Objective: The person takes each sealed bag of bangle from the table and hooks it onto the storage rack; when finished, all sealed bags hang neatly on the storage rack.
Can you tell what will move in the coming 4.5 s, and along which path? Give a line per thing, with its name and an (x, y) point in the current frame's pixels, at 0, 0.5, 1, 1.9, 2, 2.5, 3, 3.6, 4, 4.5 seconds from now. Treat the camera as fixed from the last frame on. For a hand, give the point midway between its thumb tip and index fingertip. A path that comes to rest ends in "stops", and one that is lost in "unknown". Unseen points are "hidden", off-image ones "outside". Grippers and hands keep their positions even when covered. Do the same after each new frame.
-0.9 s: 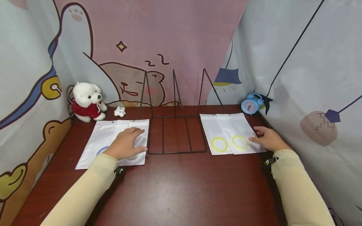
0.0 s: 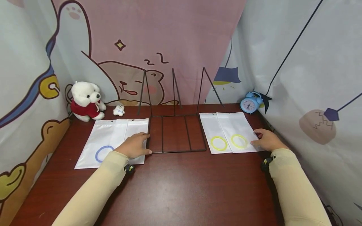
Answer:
white sealed bag with yellow bangle: (239, 131) (239, 131) (239, 130) (237, 122) (236, 123) (238, 121) (238, 127) (237, 127) (237, 127) (234, 127)
right hand: (258, 138) (258, 138) (259, 134) (258, 124) (257, 124) (257, 125) (255, 129) (253, 130) (252, 129) (250, 129)

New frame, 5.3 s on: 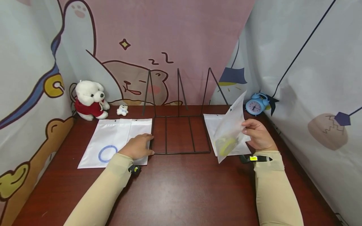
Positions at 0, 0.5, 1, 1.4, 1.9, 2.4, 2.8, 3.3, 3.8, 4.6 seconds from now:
white sealed bag with yellow bangle: (231, 129) (230, 128) (228, 129) (226, 129) (223, 129) (222, 127) (220, 128) (219, 126) (217, 119) (216, 103)
right hand: (247, 128) (247, 127) (244, 129) (240, 132) (235, 135) (233, 138) (233, 136) (232, 134) (232, 130) (234, 120)

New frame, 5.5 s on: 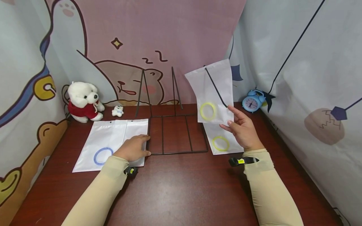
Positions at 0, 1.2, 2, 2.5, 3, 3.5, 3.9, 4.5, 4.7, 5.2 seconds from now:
white sealed bag with yellow bangle: (213, 93) (205, 90) stops
white sealed bag with yellow bangle: (222, 136) (222, 136) (222, 136) (222, 136) (222, 132) (222, 131) (224, 128) (228, 122) (231, 119) (236, 113)
right hand: (231, 113) (236, 115) (239, 135) (239, 137) (237, 139) (239, 135) (240, 132) (245, 126) (247, 124) (254, 120)

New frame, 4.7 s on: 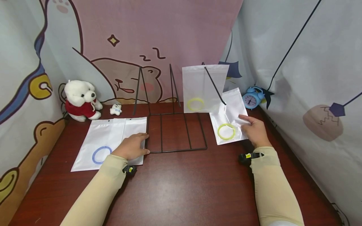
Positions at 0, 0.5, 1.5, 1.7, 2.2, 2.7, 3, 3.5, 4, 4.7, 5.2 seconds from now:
white sealed bag with yellow bangle: (230, 117) (237, 111) (249, 99) (253, 97) (248, 102) (234, 109) (224, 113) (209, 122) (198, 125) (191, 124) (192, 123)
right hand: (246, 121) (252, 117) (265, 110) (267, 110) (261, 110) (251, 114) (245, 118) (231, 122) (222, 126) (217, 127) (217, 125)

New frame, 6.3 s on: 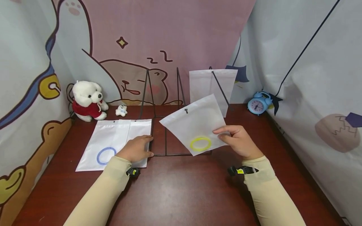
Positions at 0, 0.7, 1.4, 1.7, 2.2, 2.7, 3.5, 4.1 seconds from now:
white sealed bag with yellow bangle: (196, 125) (193, 128) (194, 118) (193, 113) (193, 110) (193, 106) (194, 98) (184, 99)
right hand: (220, 134) (219, 141) (219, 132) (218, 129) (220, 126) (219, 124) (216, 124) (211, 128)

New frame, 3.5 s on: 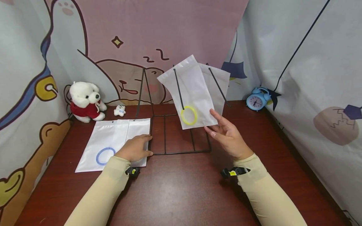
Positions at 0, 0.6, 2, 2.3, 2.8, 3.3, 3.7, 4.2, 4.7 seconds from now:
white sealed bag with yellow bangle: (188, 94) (178, 94) stops
white sealed bag with blue bangle: (104, 144) (104, 144) (104, 144) (104, 144) (104, 144) (106, 144) (107, 144) (106, 141) (109, 137)
right hand: (215, 121) (210, 125) (212, 143) stops

